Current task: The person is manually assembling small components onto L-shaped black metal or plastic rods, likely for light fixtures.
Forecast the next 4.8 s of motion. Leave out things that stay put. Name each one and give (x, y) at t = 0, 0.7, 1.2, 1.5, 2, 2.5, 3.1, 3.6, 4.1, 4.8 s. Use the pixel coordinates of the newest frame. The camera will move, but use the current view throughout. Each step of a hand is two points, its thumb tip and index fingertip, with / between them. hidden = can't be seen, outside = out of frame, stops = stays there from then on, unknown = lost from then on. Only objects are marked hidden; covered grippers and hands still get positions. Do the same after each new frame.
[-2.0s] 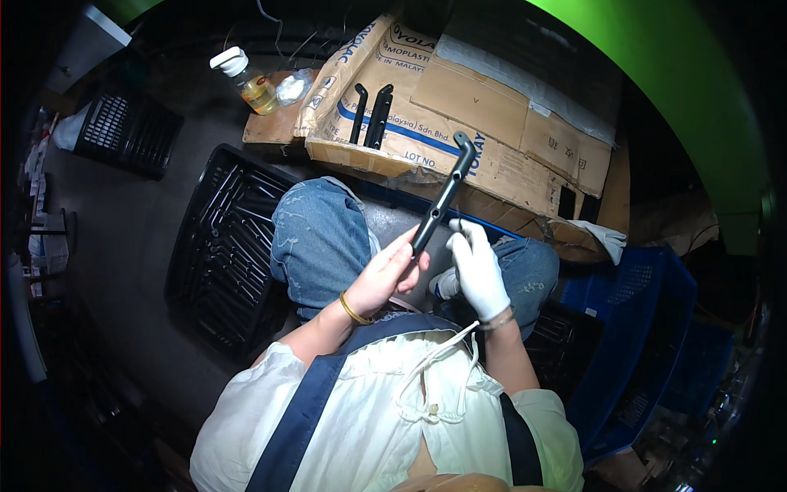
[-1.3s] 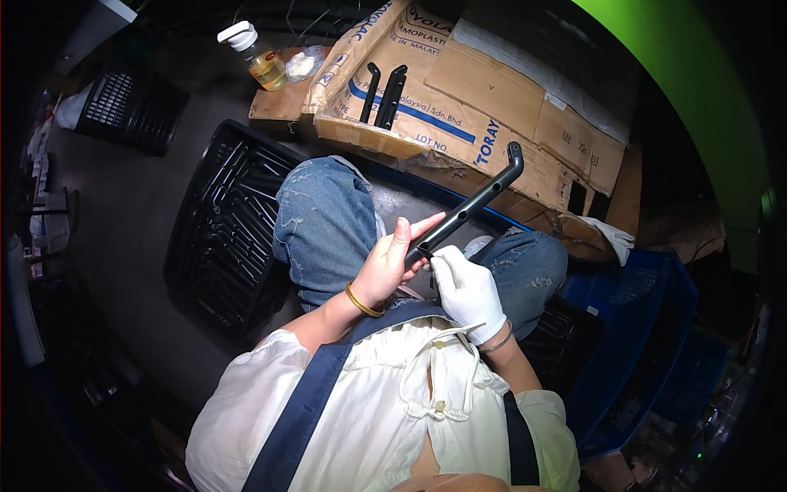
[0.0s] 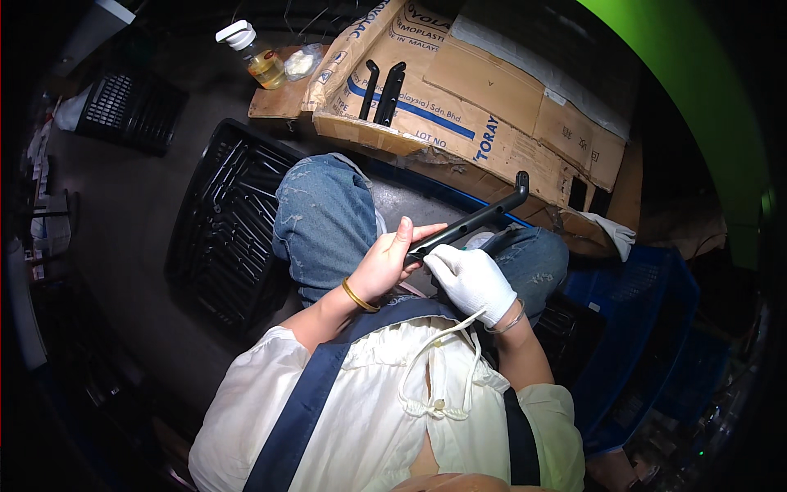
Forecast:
black L-shaped plastic rod: (470, 223) (470, 198) (434, 178) (441, 182) (445, 187) (441, 183) (428, 245) (400, 257) (406, 252) (412, 228)
small dark trimming knife: (424, 256) (482, 215) (443, 236) (436, 243) (434, 245) (430, 241) (475, 217) (438, 240) (446, 235) (459, 227)
left hand: (408, 216)/(443, 231) (441, 256)/(436, 220) (418, 227)/(423, 200) (423, 237)/(425, 204) (423, 238)/(420, 200) (422, 235)/(419, 204) (423, 255)/(439, 252) (425, 238)/(432, 237) (428, 245)/(430, 240) (412, 220)/(428, 222)
right hand: (430, 264)/(431, 265) (461, 209)/(459, 215) (451, 241)/(445, 238) (435, 249)/(435, 247) (432, 249)/(437, 252) (426, 247)/(429, 248) (458, 209)/(456, 212) (442, 246)/(440, 247) (443, 248)/(444, 251) (439, 228)/(438, 214)

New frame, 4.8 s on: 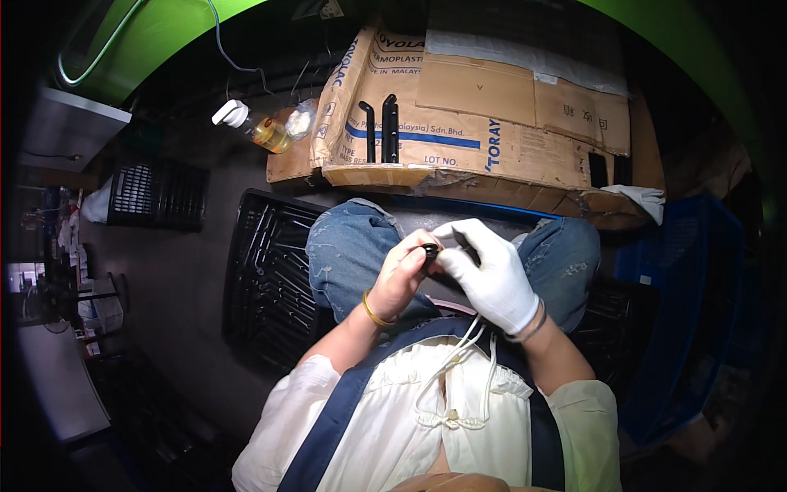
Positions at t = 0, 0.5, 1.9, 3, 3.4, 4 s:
black L-shaped plastic rod: (424, 257) (413, 252) (396, 258) hidden hidden hidden
small dark trimming knife: (465, 246) (422, 263) hidden hidden hidden hidden
left hand: (420, 251)/(440, 247) (415, 268)/(416, 257) (353, 195)/(374, 212) (286, 252)/(275, 257) (364, 128)/(364, 124) (376, 132)/(365, 132)
right hand: (445, 253)/(442, 239) (429, 278)/(428, 274) (420, 299)/(433, 285) (446, 266)/(444, 266) (473, 267)/(469, 264) (493, 264)/(489, 263)

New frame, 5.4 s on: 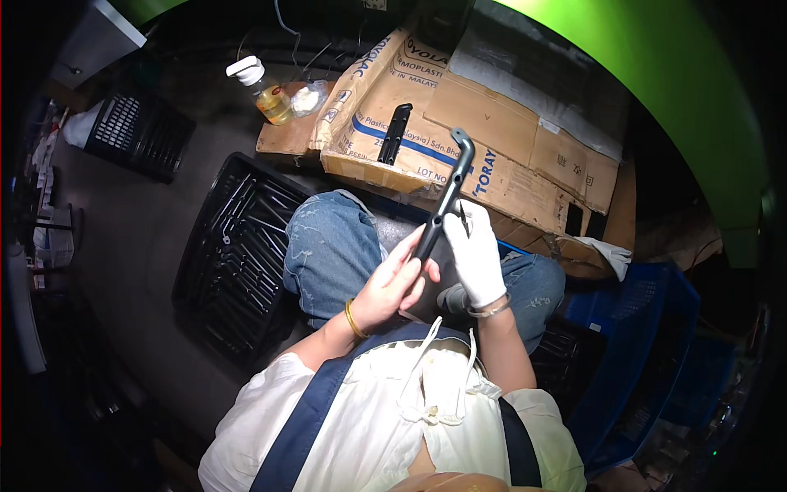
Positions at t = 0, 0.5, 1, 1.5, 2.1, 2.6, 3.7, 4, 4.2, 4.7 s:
black L-shaped plastic rod: (448, 197) (448, 217) (449, 217) (457, 229) (435, 212) (435, 211) (436, 215) (473, 265) (466, 263) (392, 279)
small dark trimming knife: (464, 216) (414, 275) (408, 273) (408, 283) (406, 275) (404, 277) hidden hidden hidden (444, 263)
left hand: (415, 262)/(427, 231) (390, 238)/(425, 236) (395, 242)/(424, 237) (394, 241)/(428, 246) (386, 241)/(414, 234) (387, 242)/(414, 234) (416, 280)/(413, 243) (424, 323)/(440, 278) (422, 315)/(438, 271) (420, 265)/(421, 261)
right hand: (453, 219)/(451, 213) (423, 280)/(422, 279) (414, 280)/(422, 283) (419, 288)/(425, 291) (409, 281)/(415, 279) (406, 282)/(410, 281) (459, 237)/(464, 222) (523, 207)/(517, 205) (520, 207)/(510, 209) (428, 262)/(421, 251)

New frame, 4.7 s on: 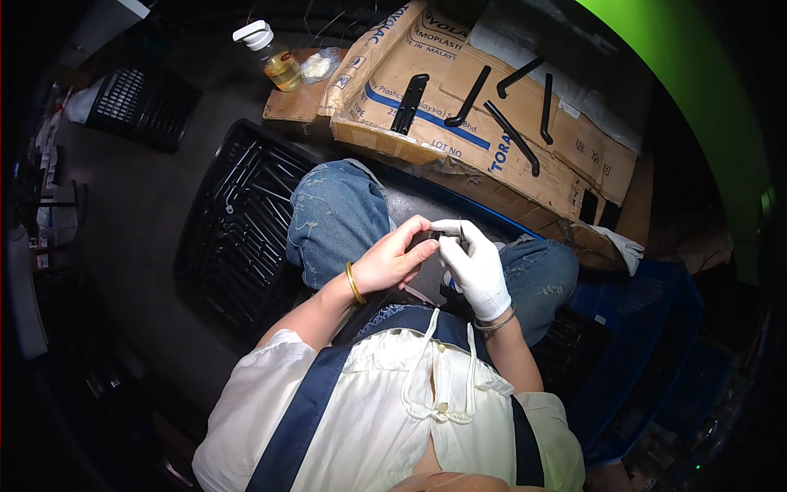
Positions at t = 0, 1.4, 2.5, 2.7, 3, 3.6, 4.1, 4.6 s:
black L-shaped plastic rod: (403, 256) (401, 259) (408, 233) (407, 234) (416, 219) (497, 212) (475, 187) (464, 184)
small dark trimming knife: (460, 242) (440, 253) (433, 240) (433, 244) (464, 226) hidden hidden (443, 249)
left hand: (434, 243)/(434, 238) (433, 248)/(433, 247) (424, 236)/(414, 217) (423, 241)/(412, 221) (406, 238)/(405, 219) (448, 270)/(463, 244) (439, 241)/(449, 222) (433, 247)/(438, 217)
right hand: (443, 240)/(436, 227) (444, 262)/(448, 260) (435, 250)/(431, 240) (433, 257)/(431, 252) (464, 239)/(452, 240) (565, 161)/(553, 167) (496, 223)/(490, 220) (445, 264)/(447, 265)

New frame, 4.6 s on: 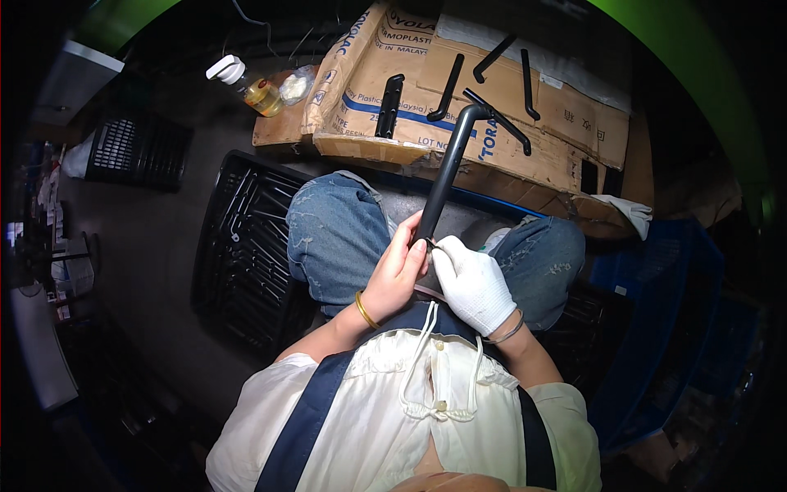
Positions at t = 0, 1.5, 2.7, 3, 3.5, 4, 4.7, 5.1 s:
black L-shaped plastic rod: (445, 176) (466, 204) (382, 182) (261, 225) hidden hidden hidden hidden
black L-shaped plastic rod: (386, 106) (386, 106) (386, 106) (386, 106) (386, 106) (401, 112) (402, 122) (417, 171)
small dark trimming knife: (433, 245) (473, 224) hidden hidden hidden hidden (474, 219) (435, 238)
left hand: (423, 244)/(426, 213) (422, 246)/(449, 261) (365, 231)/(381, 236) (267, 228)/(278, 238) (352, 101)/(351, 102) (402, 133)/(398, 132) (389, 164)/(403, 151) (395, 216)/(420, 199)
right hand: (436, 259)/(439, 260) (451, 218)/(464, 204) (450, 208)/(445, 204) (442, 207)/(435, 205) (579, 225)/(572, 216) (589, 248)/(577, 243) (477, 224)/(460, 225) (443, 249)/(440, 246)

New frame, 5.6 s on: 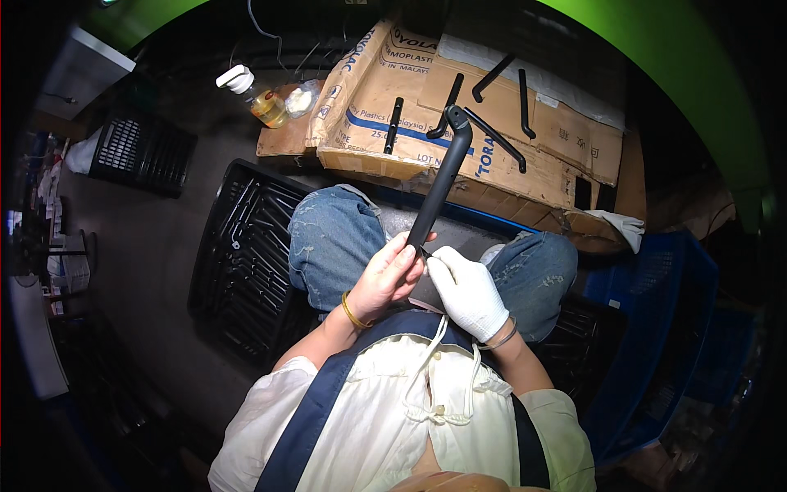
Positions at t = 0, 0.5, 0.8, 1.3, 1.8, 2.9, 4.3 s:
black L-shaped plastic rod: (440, 187) (443, 196) (437, 192) (465, 208) (448, 205) (461, 221) (464, 223)
small dark trimming knife: (425, 253) (426, 255) (425, 252) (433, 256) (441, 261) (423, 269) (430, 266)
left hand: (411, 247)/(432, 236) (419, 252)/(433, 243) (418, 251)/(433, 243) (436, 271)/(436, 240) (409, 244)/(427, 226) (401, 241)/(432, 238) (402, 238)/(435, 241)
right hand: (435, 265)/(433, 267) (424, 285)/(429, 269) (422, 283)/(425, 264) (450, 226)/(441, 224) (450, 268)/(446, 261) (427, 276)/(436, 275) (435, 274)/(433, 268)

